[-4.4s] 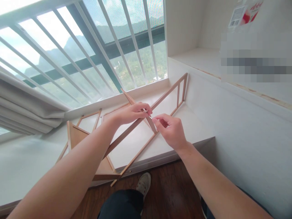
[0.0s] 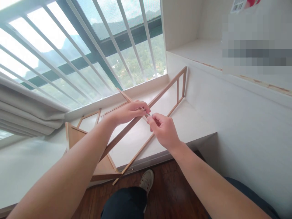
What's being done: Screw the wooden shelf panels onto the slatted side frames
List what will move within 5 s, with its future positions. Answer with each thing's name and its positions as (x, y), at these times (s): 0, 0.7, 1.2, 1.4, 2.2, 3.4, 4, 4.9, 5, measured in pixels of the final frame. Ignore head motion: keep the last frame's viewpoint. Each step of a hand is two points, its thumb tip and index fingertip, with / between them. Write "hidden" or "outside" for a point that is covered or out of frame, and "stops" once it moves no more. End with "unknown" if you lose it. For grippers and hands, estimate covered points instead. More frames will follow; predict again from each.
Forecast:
left hand: (147, 113)/(149, 115) (147, 113)/(150, 115) (147, 113)/(150, 114) (147, 113)/(150, 115) (147, 112)/(150, 114) (147, 113)/(154, 102) (148, 112)/(152, 108) (148, 113)/(152, 111) (148, 113)/(152, 111)
right hand: (149, 118)/(153, 128) (155, 118)/(154, 113) (156, 120)/(154, 116) (157, 120)/(155, 116) (156, 120)/(156, 117) (153, 121)/(156, 128) (152, 118)/(151, 126) (151, 120)/(148, 132) (152, 120)/(148, 132)

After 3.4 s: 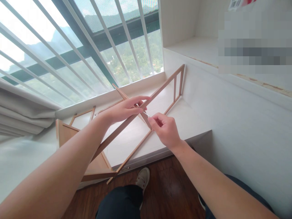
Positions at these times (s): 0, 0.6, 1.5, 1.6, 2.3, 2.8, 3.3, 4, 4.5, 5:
left hand: (143, 111)/(151, 100) (144, 110)/(149, 106) (144, 111)/(148, 110) (144, 111)/(148, 110) (144, 112)/(148, 111) (144, 112)/(148, 112) stops
right hand: (149, 119)/(152, 127) (148, 117)/(147, 125) (147, 118)/(144, 131) (148, 118)/(144, 131) (145, 126)/(147, 128) (147, 123)/(149, 116) (147, 122)/(147, 115) (148, 122)/(149, 118) (150, 124)/(148, 120) (148, 122)/(148, 119)

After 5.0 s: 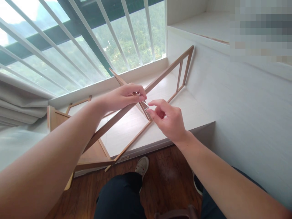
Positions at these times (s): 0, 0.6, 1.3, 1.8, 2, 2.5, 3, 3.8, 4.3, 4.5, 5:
silver hex key: (146, 105) (145, 103) (146, 104) (145, 106) (145, 106) (143, 105) (145, 104) (142, 105) (142, 102) (140, 101) (137, 103)
left hand: (144, 100)/(148, 102) (145, 100)/(146, 101) (147, 99)/(147, 102) (145, 98)/(145, 102) (144, 100)/(145, 104) (144, 99)/(146, 104) (144, 99)/(144, 105) (143, 99)/(143, 103) (141, 95)/(147, 92) (139, 94)/(147, 89) (137, 123)/(147, 125)
right hand: (149, 111)/(148, 107) (146, 111)/(145, 110) (145, 115)/(146, 119) (136, 136)/(140, 138) (138, 123)/(139, 118) (141, 115)/(141, 117) (145, 110)/(145, 106) (143, 109)/(145, 111) (145, 103)/(145, 111) (142, 102)/(143, 110) (142, 100)/(141, 106)

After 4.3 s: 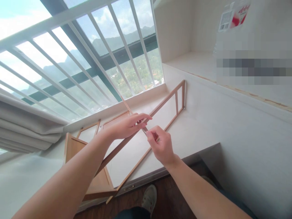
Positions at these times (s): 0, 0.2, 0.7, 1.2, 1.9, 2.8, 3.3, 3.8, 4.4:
left hand: (145, 125)/(150, 120) (143, 125)/(150, 118) (142, 158)/(150, 160) (139, 134)/(130, 126) (134, 128)/(137, 118) (136, 127)/(138, 119) (137, 128)/(138, 119) stops
right hand: (148, 133)/(149, 140) (146, 132)/(147, 139) (146, 130)/(145, 135) (145, 132)/(146, 131) (145, 132)/(144, 133) (146, 132)/(147, 129) (147, 132)/(147, 127) stops

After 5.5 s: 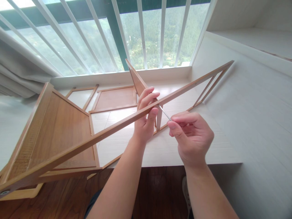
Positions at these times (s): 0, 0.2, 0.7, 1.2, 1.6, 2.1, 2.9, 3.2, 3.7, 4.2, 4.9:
left hand: (156, 113)/(161, 97) (157, 113)/(161, 97) (157, 113)/(161, 96) (157, 113)/(161, 97) (158, 114)/(161, 98) (158, 114)/(161, 98) (162, 112)/(161, 96) stops
right hand: (169, 123)/(174, 123) (169, 123)/(175, 125) (170, 122)/(174, 127) (170, 122)/(173, 130) (170, 122)/(172, 133) (171, 122)/(171, 126) (171, 124)/(172, 130) (170, 124)/(171, 131) (168, 127)/(168, 131) (169, 128)/(169, 132) (166, 127)/(166, 132)

